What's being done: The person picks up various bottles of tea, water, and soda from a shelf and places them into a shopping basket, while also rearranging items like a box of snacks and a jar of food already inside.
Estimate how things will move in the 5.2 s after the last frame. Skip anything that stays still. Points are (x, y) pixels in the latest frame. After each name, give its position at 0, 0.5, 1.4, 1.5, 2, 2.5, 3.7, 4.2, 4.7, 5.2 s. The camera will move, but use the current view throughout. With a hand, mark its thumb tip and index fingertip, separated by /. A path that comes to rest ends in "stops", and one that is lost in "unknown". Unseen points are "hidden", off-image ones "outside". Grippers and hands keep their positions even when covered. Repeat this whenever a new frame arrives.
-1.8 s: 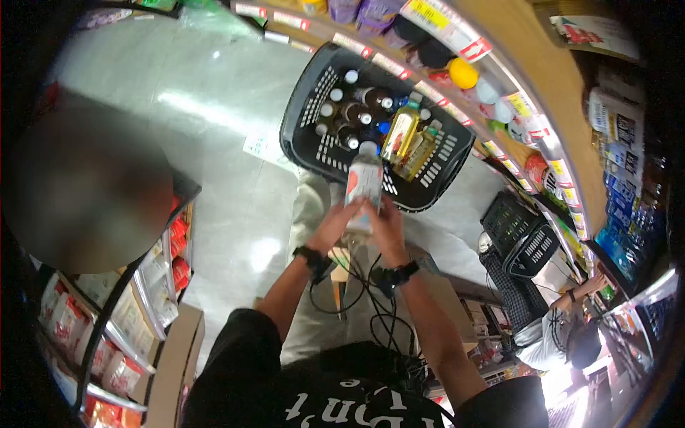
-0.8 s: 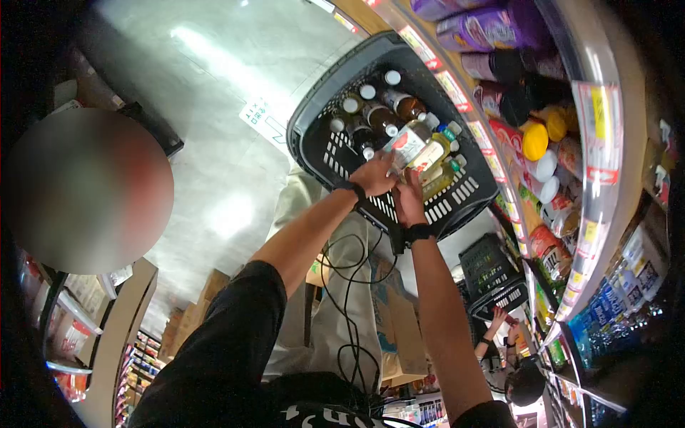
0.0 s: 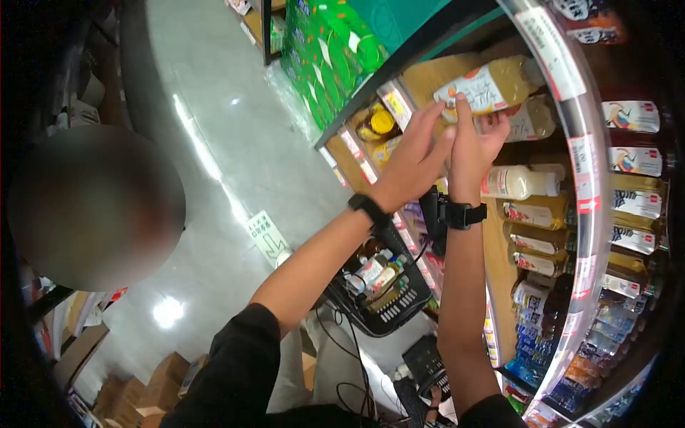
tea bottle with white and orange label: (487, 88) (477, 144) (363, 255) (359, 253) (349, 244) stops
iced tea bottle with pink-red and white label: (472, 324) (472, 324) (472, 324) (472, 324) (472, 324) hidden hidden hidden (475, 330) (421, 337)
left hand: (450, 135)/(442, 104) (456, 171)/(459, 114) (364, 271)/(360, 260) (365, 262)/(358, 254) (342, 257)/(342, 244) (366, 309)/(365, 306) (456, 360)/(451, 350) (450, 357)/(450, 353) (382, 358)/(384, 356) (404, 332)/(404, 328)
right hand: (459, 101)/(492, 102) (458, 132)/(492, 126) (349, 277)/(355, 269) (351, 281)/(356, 273) (369, 321)/(369, 318) (417, 365)/(417, 361) outside/(482, 425) (470, 359)/(478, 349) (467, 330)/(476, 324) (414, 342)/(426, 329)

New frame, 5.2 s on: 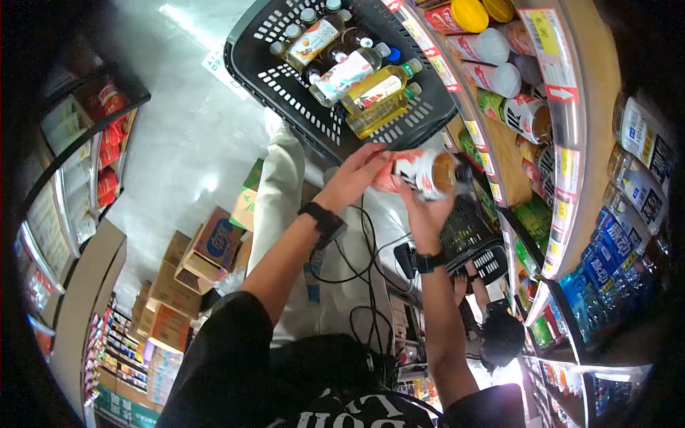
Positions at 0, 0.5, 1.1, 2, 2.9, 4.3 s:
iced tea bottle with pink-red and white label: (417, 173) (385, 122) stops
iced tea bottle with green, red and white label: (518, 114) (518, 114) (518, 114) (385, 129) (375, 92) (368, 96)
left hand: (383, 159)/(390, 153) (371, 129)/(366, 122) (371, 132)/(373, 126) (357, 116)/(371, 116) (345, 126)/(345, 93) unknown
right hand: (398, 180)/(427, 156) (380, 109)/(382, 110) (494, 122)/(524, 136) (367, 134)/(400, 119) (364, 131)/(371, 133) (395, 385)/(398, 371)

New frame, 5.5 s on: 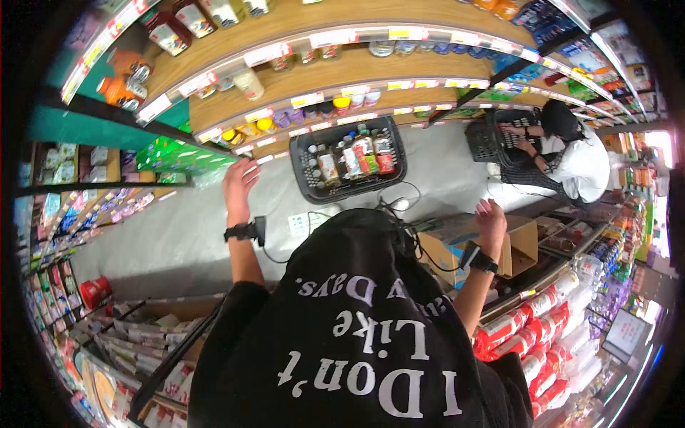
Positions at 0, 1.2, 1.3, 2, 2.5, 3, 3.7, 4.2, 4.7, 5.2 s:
iced tea bottle with green, red and white label: (366, 154) (366, 154) (366, 154) (366, 154) (366, 154) (361, 150) (359, 149) (357, 153) (355, 155) (351, 151)
pink milk tea cup with white lid: (371, 98) (371, 98) (371, 98) (371, 98) (371, 98) (371, 98) (371, 98) (371, 98) (372, 105) (347, 165)
left hand: (240, 165)/(247, 159) (276, 139)/(279, 135) (279, 134)/(281, 132) (337, 117)/(339, 115) (340, 158)/(345, 159) (367, 169)/(357, 164) (367, 172)/(359, 168) (368, 169)/(355, 163) (367, 170)/(356, 164) (336, 165)/(341, 165)
right hand: (495, 204)/(488, 199) (500, 204)/(494, 202) (502, 197)/(496, 195) (499, 139)/(493, 140) (406, 135)/(405, 135) (354, 159)/(368, 147) (356, 160)/(365, 146) (361, 127)/(373, 114) (362, 107)/(369, 98) (340, 167)/(343, 160)

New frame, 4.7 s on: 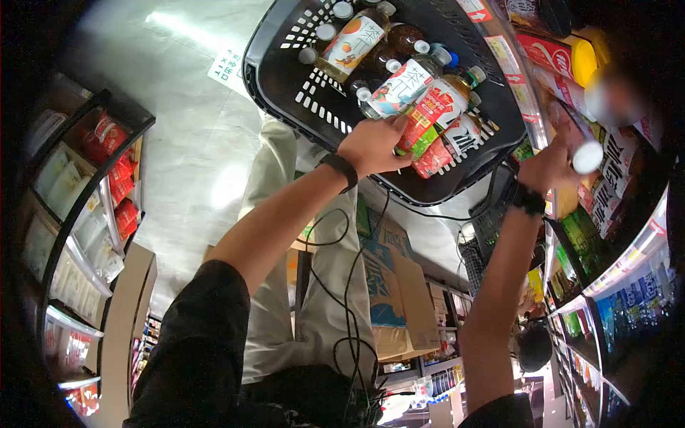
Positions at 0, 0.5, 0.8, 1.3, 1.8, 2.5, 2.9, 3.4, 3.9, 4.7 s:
pink milk tea cup with white lid: (574, 139) (395, 104) (370, 63) (374, 57) (371, 63) (371, 53) stops
pink milk tea cup with white lid: (563, 90) (563, 90) (563, 90) (563, 90) (577, 94) (470, 124) (381, 98) (388, 75) stops
left hand: (410, 156)/(406, 116) (378, 81)/(385, 86) (369, 67)/(356, 70) (371, 68)/(365, 70) (377, 83)/(367, 68) (399, 64)/(438, 87) (379, 97)/(383, 90) (377, 83)/(368, 63) (374, 82)/(372, 60) (378, 86)/(377, 60)
right hand: (570, 118)/(588, 133) (383, 102)/(403, 90) (359, 67)/(363, 63) (382, 72)/(392, 64) (549, 70)/(574, 75) (456, 136)/(462, 121) (377, 110)/(372, 112) (371, 96)/(389, 89) (376, 94)/(392, 89) (536, 39)/(553, 44)

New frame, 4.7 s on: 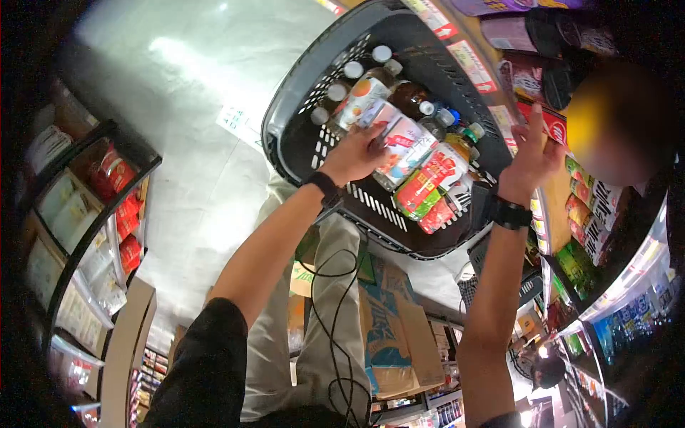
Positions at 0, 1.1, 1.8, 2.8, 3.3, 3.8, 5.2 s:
red cup with yellow lid: (548, 126) (368, 108) (352, 100) (348, 111) stops
dark maroon cup with black lid: (537, 81) (537, 81) (537, 81) (535, 76) (437, 135) (372, 130) (374, 125)
left hand: (388, 155)/(387, 127) (346, 103)/(353, 102) (352, 109)/(347, 106) (376, 155)/(354, 127) (367, 151)/(367, 128) (363, 150)/(361, 123) (376, 167)/(385, 134)
right hand: (535, 109)/(550, 109) (356, 111)/(364, 125) (346, 127)/(354, 130) (522, 76)/(539, 84) (428, 150)/(441, 144) (367, 140)/(379, 151) (378, 176)/(386, 161)

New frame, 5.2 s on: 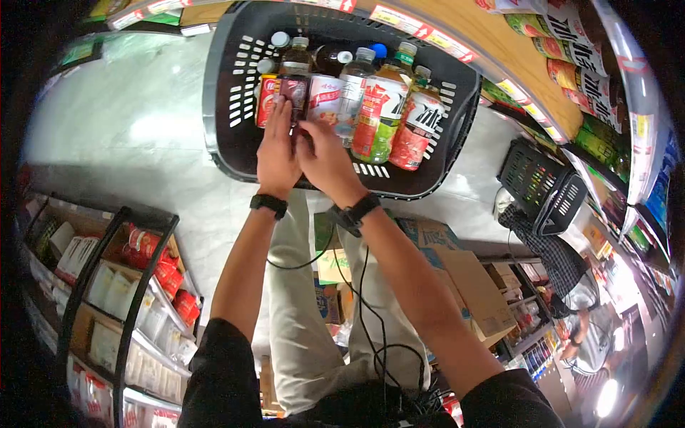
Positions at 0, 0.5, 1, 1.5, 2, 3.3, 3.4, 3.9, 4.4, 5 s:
left hand: (298, 132)/(289, 101) (260, 203)/(264, 184) unknown
right hand: (301, 138)/(304, 122) (477, 276)/(481, 264) outside/(568, 426) outside/(568, 426) (574, 411)/(576, 402) (589, 393)/(590, 384) (588, 395)/(590, 386) (582, 404)/(584, 396) (585, 399)/(584, 392) (586, 392)/(585, 386)

